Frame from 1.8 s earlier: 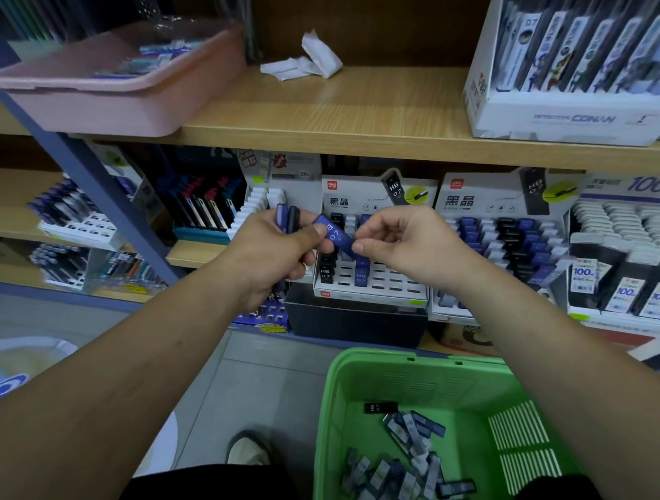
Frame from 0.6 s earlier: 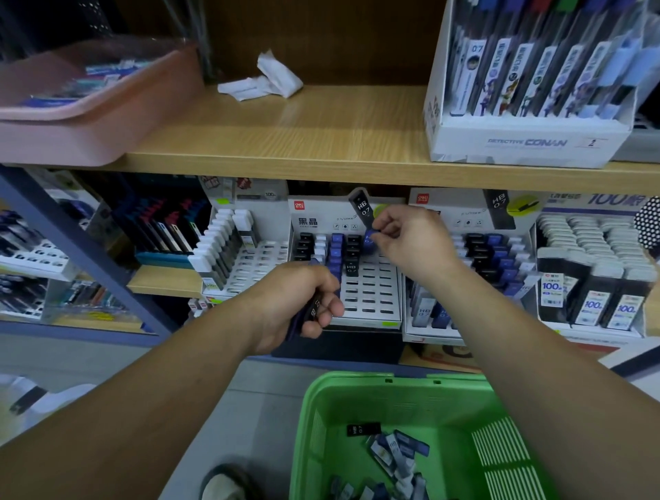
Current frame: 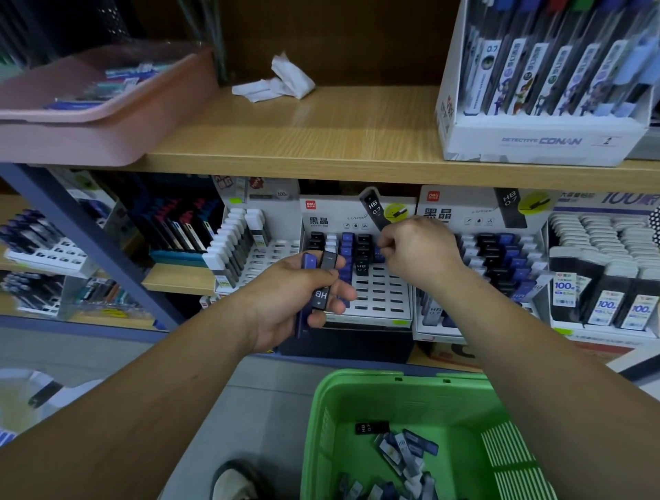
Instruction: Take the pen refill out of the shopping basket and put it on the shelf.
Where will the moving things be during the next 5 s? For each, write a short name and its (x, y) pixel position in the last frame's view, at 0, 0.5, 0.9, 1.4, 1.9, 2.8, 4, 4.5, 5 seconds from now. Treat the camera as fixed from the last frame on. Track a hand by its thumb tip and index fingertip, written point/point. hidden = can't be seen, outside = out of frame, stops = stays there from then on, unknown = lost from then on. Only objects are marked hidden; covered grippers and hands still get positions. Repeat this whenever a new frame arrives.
black lead refill case: (324, 280) (356, 253) (363, 275) (362, 263) (363, 269) hidden (361, 272) stops
blue lead refill case: (305, 294) (315, 267) (315, 256) (300, 281) (320, 274) (477, 275) (515, 298) (523, 297) (568, 282)
left hand: (335, 270)/(344, 269) (351, 262)/(349, 262) (348, 263)/(343, 265) (310, 245)/(326, 271) (315, 255)/(322, 270) (494, 283)/(493, 269) (477, 309)/(487, 307) (466, 348)/(477, 348) (498, 327)/(507, 326)
right hand: (386, 245)/(378, 244) (361, 258)/(363, 252) (360, 277)/(355, 265) (364, 250)/(364, 256) (373, 264)/(364, 260) (502, 294)/(493, 273) (542, 298)/(557, 313) (549, 303)/(553, 308) (588, 281)/(605, 289)

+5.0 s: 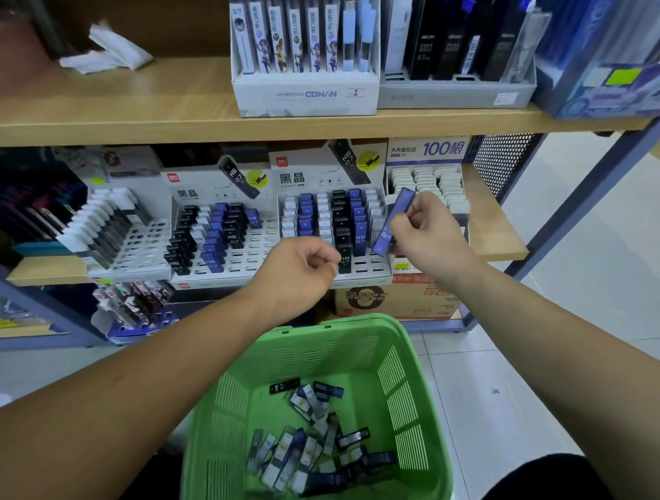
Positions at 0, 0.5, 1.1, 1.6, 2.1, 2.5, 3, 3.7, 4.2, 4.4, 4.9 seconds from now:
blue lead refill case: (393, 222) (382, 244) (369, 242) (362, 248) stops
bunch of dark refill cases: hidden hidden hidden hidden hidden hidden hidden hidden (343, 470) (346, 456) (360, 431)
left hand: (330, 265)/(338, 262) (332, 276)/(340, 273) (327, 283)/(337, 273) (330, 283)/(339, 274) (302, 333)/(307, 323) (288, 452)/(287, 441) (295, 452)/(266, 430) (311, 485)/(294, 453) (316, 494)/(303, 459) (322, 491)/(303, 462) (294, 456)/(280, 434)
right hand: (394, 216)/(406, 221) (386, 240)/(388, 219) (372, 235)/(363, 221) (367, 240)/(356, 226) (357, 307)/(363, 303) (341, 461)/(345, 432) (337, 465)/(348, 450) (341, 483)/(349, 472) outside/(339, 481) (344, 482)/(342, 468) (350, 427)/(350, 431)

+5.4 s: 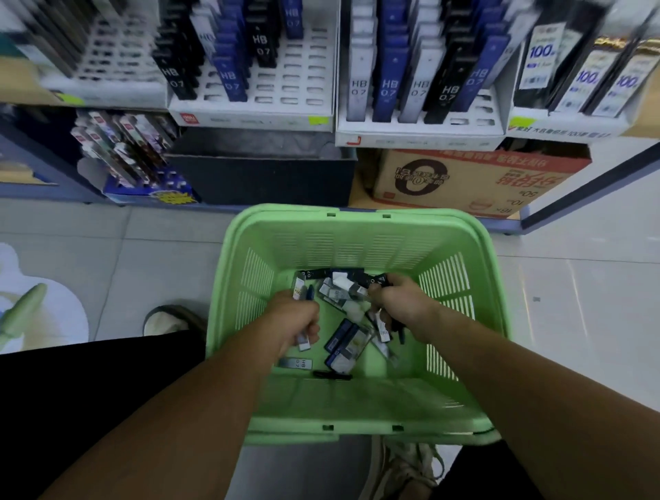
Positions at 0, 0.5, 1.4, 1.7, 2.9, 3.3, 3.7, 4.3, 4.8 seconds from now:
bunch of dark refill cases: (384, 299) (391, 228) (331, 52) (361, 3) (284, 5) outside outside outside outside
white-capped refill case with yellow label: (349, 286) (331, 213) (264, 23) (226, 18) (112, 19) (100, 9) outside (49, 5) outside
white-capped refill case with yellow label: hidden (255, 221) outside outside outside outside outside outside outside
blue lead refill case: (309, 296) (260, 241) outside outside outside outside outside outside outside
left hand: (316, 319)/(301, 296) (313, 241)/(291, 255) outside/(272, 13) outside/(231, 12) outside/(106, 14) outside/(106, 2) outside outside outside
right hand: (373, 291)/(373, 293) (368, 219)/(366, 221) (292, 22)/(298, 61) (338, 8)/outside (281, 15)/(268, 17) outside (130, 1)/outside outside outside

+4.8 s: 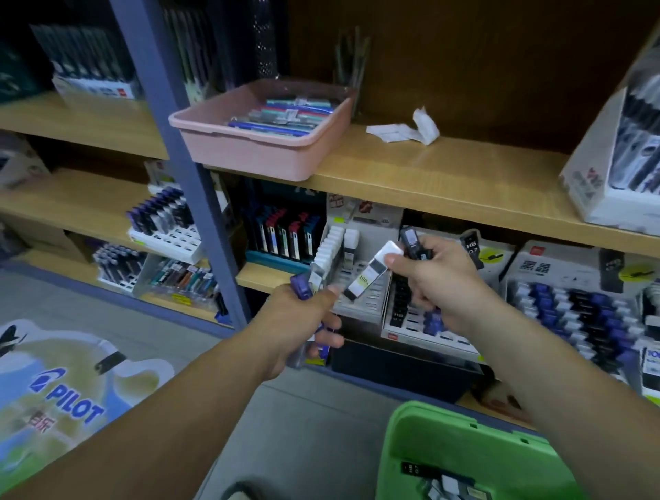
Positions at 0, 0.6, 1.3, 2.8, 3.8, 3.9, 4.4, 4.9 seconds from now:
bunch of dark refill cases: (415, 247) (368, 233) (355, 233) (374, 238) (358, 236) (356, 241) (386, 233) (517, 325)
white-capped refill case with yellow label: (372, 271) (354, 256) (349, 257) hidden hidden hidden (349, 254) (349, 254)
white-capped refill case with yellow label: (317, 279) (310, 275) (316, 278) (351, 273) (349, 262) (348, 266) (349, 260) (349, 260)
blue lead refill case: (303, 289) (287, 284) (279, 280) (307, 278) (313, 290) (315, 290) (341, 279) (457, 286)
left hand: (339, 288)/(336, 305) (319, 292)/(318, 298) (314, 289)/(316, 293) (336, 273)/(333, 289) (348, 298)/(323, 302) (344, 293)/(322, 301) (343, 293)/(343, 296) (451, 292)/(433, 307)
right hand: (389, 259)/(392, 256) (356, 243)/(358, 232) (352, 244)/(350, 225) (355, 250)/(354, 243) (353, 244)/(350, 230) (355, 248)/(351, 237) (363, 219)/(370, 245) (477, 267)/(474, 307)

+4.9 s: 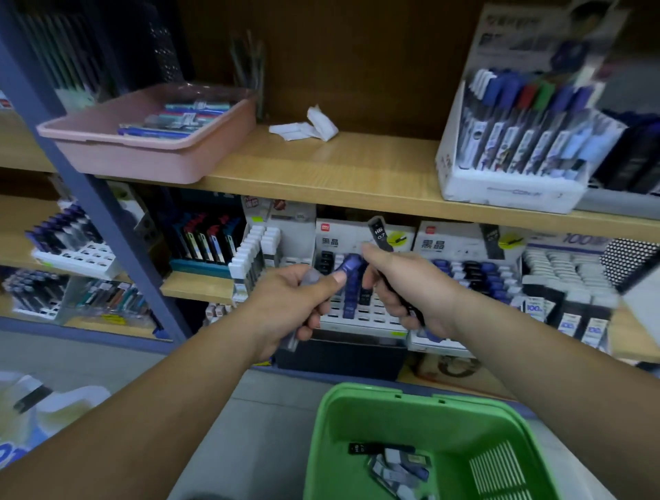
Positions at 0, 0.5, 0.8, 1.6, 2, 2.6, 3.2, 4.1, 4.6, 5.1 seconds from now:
bunch of dark refill cases: (400, 297) (435, 275) (429, 267) (402, 242) (390, 252) (396, 248) (396, 242) (391, 253) (382, 268) (368, 256)
blue lead refill case: (348, 268) (384, 275) (388, 275) (388, 263) (384, 269) (386, 269) (385, 261) (382, 268) hidden hidden
grey HB refill case: (310, 278) (347, 284) (355, 280) (342, 284) (340, 296) (345, 286) (359, 281) (357, 280) (361, 288) (349, 268)
left hand: (343, 275)/(328, 290) (371, 287)/(370, 293) (377, 279)/(376, 287) (341, 267)/(347, 283) (354, 278)/(349, 292) (341, 297)/(347, 294) (355, 295)/(347, 287) (348, 295)/(344, 285) (345, 276)/(344, 271) (309, 303)/(315, 281)
right hand: (362, 249)/(366, 286) (402, 262)/(399, 256) (400, 259)/(400, 247) (389, 252)/(390, 247) (386, 267)/(383, 255) (394, 264)/(391, 259) (390, 251)/(388, 237) (391, 261)/(386, 256) (365, 290)/(366, 286) (353, 264)/(361, 267)

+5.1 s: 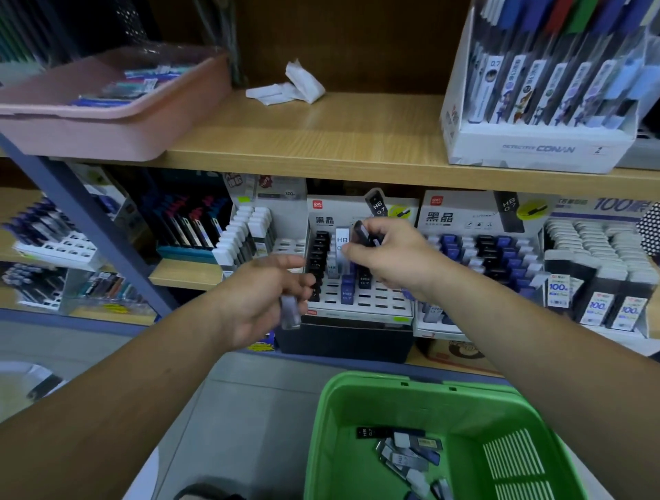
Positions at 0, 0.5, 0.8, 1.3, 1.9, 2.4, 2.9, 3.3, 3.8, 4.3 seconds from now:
bunch of dark refill cases: (364, 235) (344, 243) (340, 250) (340, 240) (354, 242) (345, 256) (344, 256) (343, 260) (397, 279) (436, 303)
grey HB refill case: (342, 250) (327, 263) (328, 267) (329, 274) hidden hidden hidden hidden hidden hidden
grey HB refill case: (290, 309) (288, 283) (283, 274) (296, 269) (331, 272) (331, 276) (329, 277) (330, 280) (334, 276) (334, 276)
grey HB refill case: (292, 319) (256, 329) (257, 326) (259, 321) (269, 331) (279, 314) (301, 300) (287, 289) (320, 286) (330, 292)
left hand: (300, 291)/(307, 266) (296, 274)/(292, 285) (289, 267)/(283, 284) (297, 283)/(289, 286) (292, 291)/(300, 292) (304, 292)/(311, 290) (300, 288)/(298, 281) (296, 267)/(301, 255) (315, 286)/(318, 269) (323, 287)/(331, 278)
right hand: (348, 245)/(356, 248) (329, 254)/(330, 253) (330, 261)/(334, 265) (319, 252)/(323, 251) (335, 257)/(333, 253) (334, 266)/(332, 261) (329, 268)/(330, 264) (328, 273)/(332, 275) (348, 234)/(351, 257) (405, 242)/(405, 283)

